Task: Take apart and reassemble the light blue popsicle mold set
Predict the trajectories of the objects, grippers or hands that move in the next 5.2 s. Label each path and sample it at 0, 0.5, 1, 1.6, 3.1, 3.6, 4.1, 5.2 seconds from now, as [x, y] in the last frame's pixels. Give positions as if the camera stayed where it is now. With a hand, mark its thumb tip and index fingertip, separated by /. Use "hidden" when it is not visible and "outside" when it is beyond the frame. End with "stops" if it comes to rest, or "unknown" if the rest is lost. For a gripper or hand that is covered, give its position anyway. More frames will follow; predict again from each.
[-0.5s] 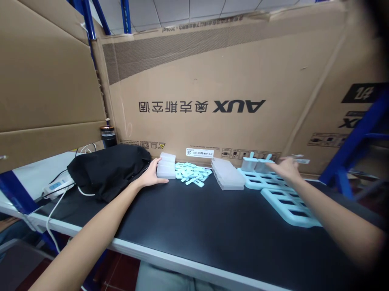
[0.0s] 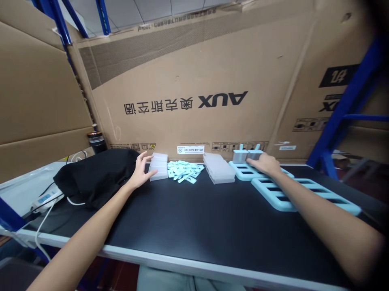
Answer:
translucent popsicle cup: [255, 158] [257, 156] [260, 154] [262, 137] [201, 165] [175, 153] [157, 159] hidden
light blue popsicle lid with stick: [257, 150] [259, 148] [262, 146] [255, 131] hidden hidden hidden hidden
left hand: [157, 171]/[154, 158] [188, 156]/[189, 154] [264, 144]/[258, 140] [252, 134]/[250, 131] [174, 202]/[183, 201] [154, 164]/[151, 159] [148, 161]/[146, 157] [158, 168]/[154, 158]

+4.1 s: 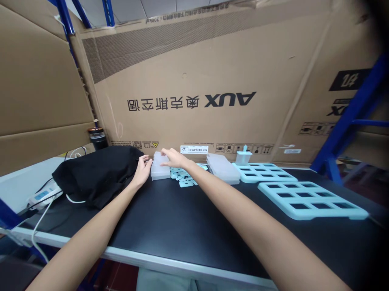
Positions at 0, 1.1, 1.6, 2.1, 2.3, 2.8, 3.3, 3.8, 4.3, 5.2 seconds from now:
translucent popsicle cup: [243, 159] hidden [243, 156] [209, 148] [198, 149] [172, 159] [158, 161] hidden hidden hidden
light blue popsicle lid with stick: [244, 152] hidden [245, 147] [200, 152] hidden hidden hidden hidden hidden hidden
stack of translucent cups: [160, 168] [160, 168] [160, 168] [160, 168] [160, 168] [160, 168] [156, 166] [160, 166] [171, 166] [172, 167]
long stack of translucent cups: [224, 169] [224, 169] [224, 169] [224, 169] [224, 169] [224, 169] [224, 169] [219, 168] [215, 168] [201, 169]
left hand: [151, 160]/[149, 156] [161, 167]/[157, 157] [164, 179]/[156, 156] [164, 180]/[156, 156] [164, 180]/[155, 155] [163, 180]/[153, 154] [163, 179]/[153, 154] [163, 177]/[153, 154] [176, 178]/[168, 154] [188, 186]/[182, 168]

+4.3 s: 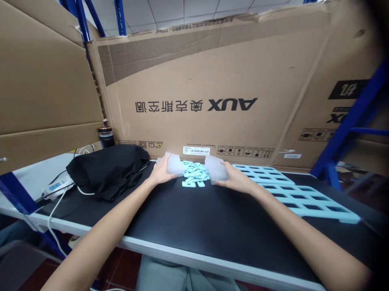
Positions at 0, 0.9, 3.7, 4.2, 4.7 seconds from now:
long stack of translucent cups: [216, 169] [202, 169] hidden hidden hidden
light blue slotted lid: hidden hidden [210, 204] [194, 207] [202, 199]
left hand: [179, 177]/[172, 154] [189, 185]/[184, 168] [215, 211]/[210, 206] [193, 214]/[191, 212] [197, 205]/[207, 203]
right hand: [215, 182]/[218, 162] [189, 176]/[194, 160] unknown

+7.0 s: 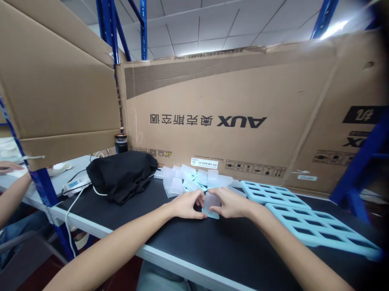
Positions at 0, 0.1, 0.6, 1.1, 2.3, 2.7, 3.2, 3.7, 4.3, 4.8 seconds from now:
translucent popsicle cup: [211, 203] [213, 203] [207, 190] [195, 203] [202, 202] [214, 182] [257, 177] [252, 179] stops
light blue slotted lid: [210, 213] [210, 213] [194, 182] [195, 193] [203, 192] [217, 174] [259, 170] [253, 173] stops
light blue popsicle stick: [217, 204] [217, 204] [217, 204] [211, 199] [204, 185] [219, 168] [263, 166] [256, 169] stops
left hand: [207, 219]/[205, 203] [207, 220]/[205, 203] [199, 186]/[189, 175] [205, 197]/[203, 192] [205, 204]/[207, 192] [198, 186]/[198, 177] [159, 176]/[164, 171] [165, 176]/[166, 174] [164, 177]/[168, 174] [168, 176]/[170, 172]
right hand: [212, 209]/[210, 202] [211, 209]/[210, 202] [211, 202]/[211, 200] [213, 201]/[215, 200] [202, 196]/[200, 182] [208, 178]/[216, 171] [252, 171]/[259, 171] [246, 179]/[257, 172] [250, 175]/[263, 166] [232, 209]/[227, 198]

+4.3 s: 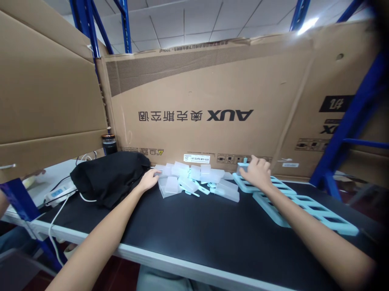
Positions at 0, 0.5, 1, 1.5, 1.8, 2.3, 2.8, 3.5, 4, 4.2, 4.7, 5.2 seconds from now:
translucent popsicle cup: [228, 192] [225, 192] [229, 199] [223, 194] [218, 192] [211, 200] [209, 200] [197, 206] [207, 212] stops
light blue slotted lid: hidden hidden [216, 205] [206, 203] [208, 208] [207, 208] [206, 208] [193, 194] [209, 202] stops
left hand: [157, 176]/[162, 173] [161, 175]/[163, 170] [162, 173]/[163, 169] [203, 207]/[201, 202] [203, 211]/[202, 208] [206, 215]/[202, 200] [206, 216]/[203, 199] [204, 201]/[196, 195] [203, 220]/[209, 203] stops
right hand: [240, 167]/[252, 158] [225, 202]/[220, 191] [237, 206]/[224, 200] [224, 199]/[225, 195] [218, 196]/[214, 186] [213, 205]/[209, 195] [211, 206]/[210, 199] [212, 190]/[200, 188] [201, 184]/[198, 181] [199, 184]/[198, 185] [206, 184]/[204, 186] [212, 185]/[204, 185]

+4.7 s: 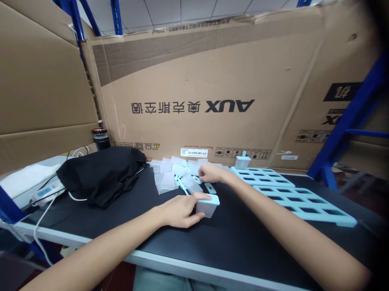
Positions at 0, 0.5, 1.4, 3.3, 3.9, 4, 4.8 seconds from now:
translucent popsicle cup: [207, 208] [206, 208] [203, 200] [258, 167] stops
light blue slotted lid: [209, 200] [209, 199] [204, 191] [259, 161] stops
light blue popsicle stick: hidden [198, 177] [206, 178] [262, 156] stops
left hand: [202, 216]/[208, 197] [202, 217]/[208, 197] [204, 209]/[202, 181] [198, 205]/[199, 207] [198, 205]/[199, 207] [198, 206]/[199, 207] [218, 207]/[211, 199]
right hand: [204, 179]/[202, 181] [209, 179]/[202, 180] [212, 172]/[205, 166] [252, 167]/[265, 157] [254, 161]/[273, 150] [249, 162]/[257, 153] [228, 191]/[224, 182]

